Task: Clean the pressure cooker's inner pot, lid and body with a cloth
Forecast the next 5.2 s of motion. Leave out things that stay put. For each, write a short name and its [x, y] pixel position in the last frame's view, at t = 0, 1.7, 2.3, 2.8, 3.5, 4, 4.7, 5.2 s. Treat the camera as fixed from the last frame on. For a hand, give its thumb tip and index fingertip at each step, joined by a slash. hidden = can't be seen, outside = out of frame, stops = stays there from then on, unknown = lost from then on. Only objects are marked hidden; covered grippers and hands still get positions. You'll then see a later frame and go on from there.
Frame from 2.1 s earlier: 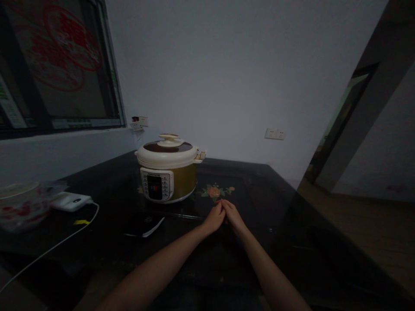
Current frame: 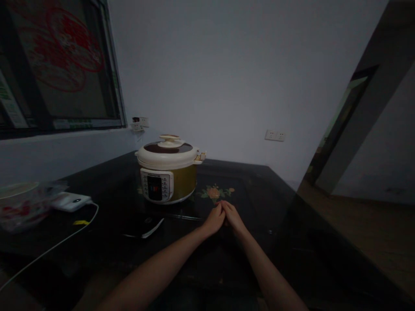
gold and cream pressure cooker body: [169, 181] [174, 184] [171, 185] [186, 188] [207, 195] [216, 197] stops
round cream and brown cooker lid: [169, 150] [173, 152] [171, 152] [187, 155] [211, 160] [219, 161] stops
left hand: [226, 208]/[229, 209] [144, 151]/[145, 151] unknown
right hand: [220, 201]/[216, 205] [201, 156]/[203, 154] [200, 156]/[202, 155] [217, 159]/[217, 158] [242, 164]/[242, 165] [252, 166]/[251, 167] [253, 165]/[250, 165] [259, 169]/[256, 167]

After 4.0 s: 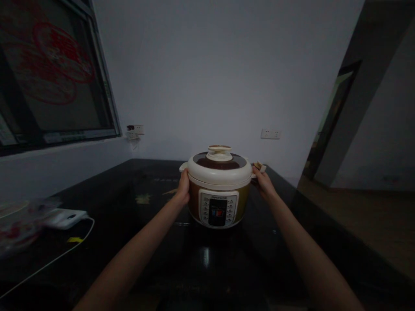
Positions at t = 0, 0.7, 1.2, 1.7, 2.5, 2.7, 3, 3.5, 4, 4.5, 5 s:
black cloth with pale edge: [150, 240] [150, 240] [150, 240] [147, 241] [226, 265] [229, 263] [228, 262] [230, 259] [228, 259] [226, 256] [226, 256]
left hand: [189, 169]/[195, 169] [192, 169]/[197, 170] [183, 180]/[185, 177] [165, 225]/[163, 222] [231, 252]/[235, 244] [234, 249]/[241, 247] [228, 278]/[241, 264] [232, 286]/[247, 264] [230, 284]/[246, 262] [219, 260]/[235, 254] [203, 154]/[206, 148]
right hand: [252, 167]/[251, 168] [254, 166]/[250, 167] [260, 170]/[257, 168] [269, 216]/[263, 217] [265, 221]/[259, 223] [265, 221]/[259, 224] [265, 222]/[259, 225] [264, 222]/[259, 225] [265, 222]/[259, 225] [269, 215]/[262, 216] [247, 151]/[244, 150]

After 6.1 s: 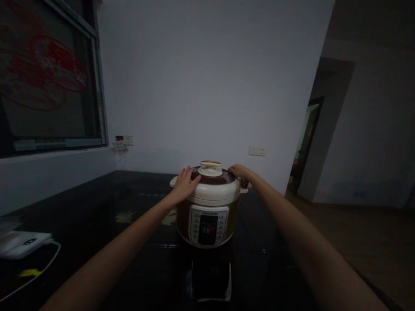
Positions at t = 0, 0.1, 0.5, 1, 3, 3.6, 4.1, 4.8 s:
left hand: [199, 177]/[194, 169] [197, 175]/[193, 169] [194, 175]/[193, 169] [191, 173]/[194, 167] unknown
right hand: [227, 174]/[228, 172] [229, 175]/[230, 173] [229, 177]/[231, 174] [232, 177]/[233, 175] [243, 193]/[233, 176] [208, 160]/[209, 155] [201, 167]/[204, 162] [201, 168]/[202, 163]

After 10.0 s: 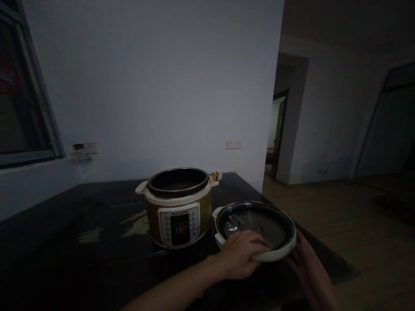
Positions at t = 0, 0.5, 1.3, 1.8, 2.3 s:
left hand: [261, 267]/[273, 253] [262, 267]/[273, 255] [259, 257]/[271, 245] [255, 256]/[266, 238] [239, 249]/[251, 237]
right hand: [301, 239]/[295, 229] [292, 241]/[295, 232] [284, 254]/[291, 238] [281, 266]/[290, 248] [299, 274]/[304, 263]

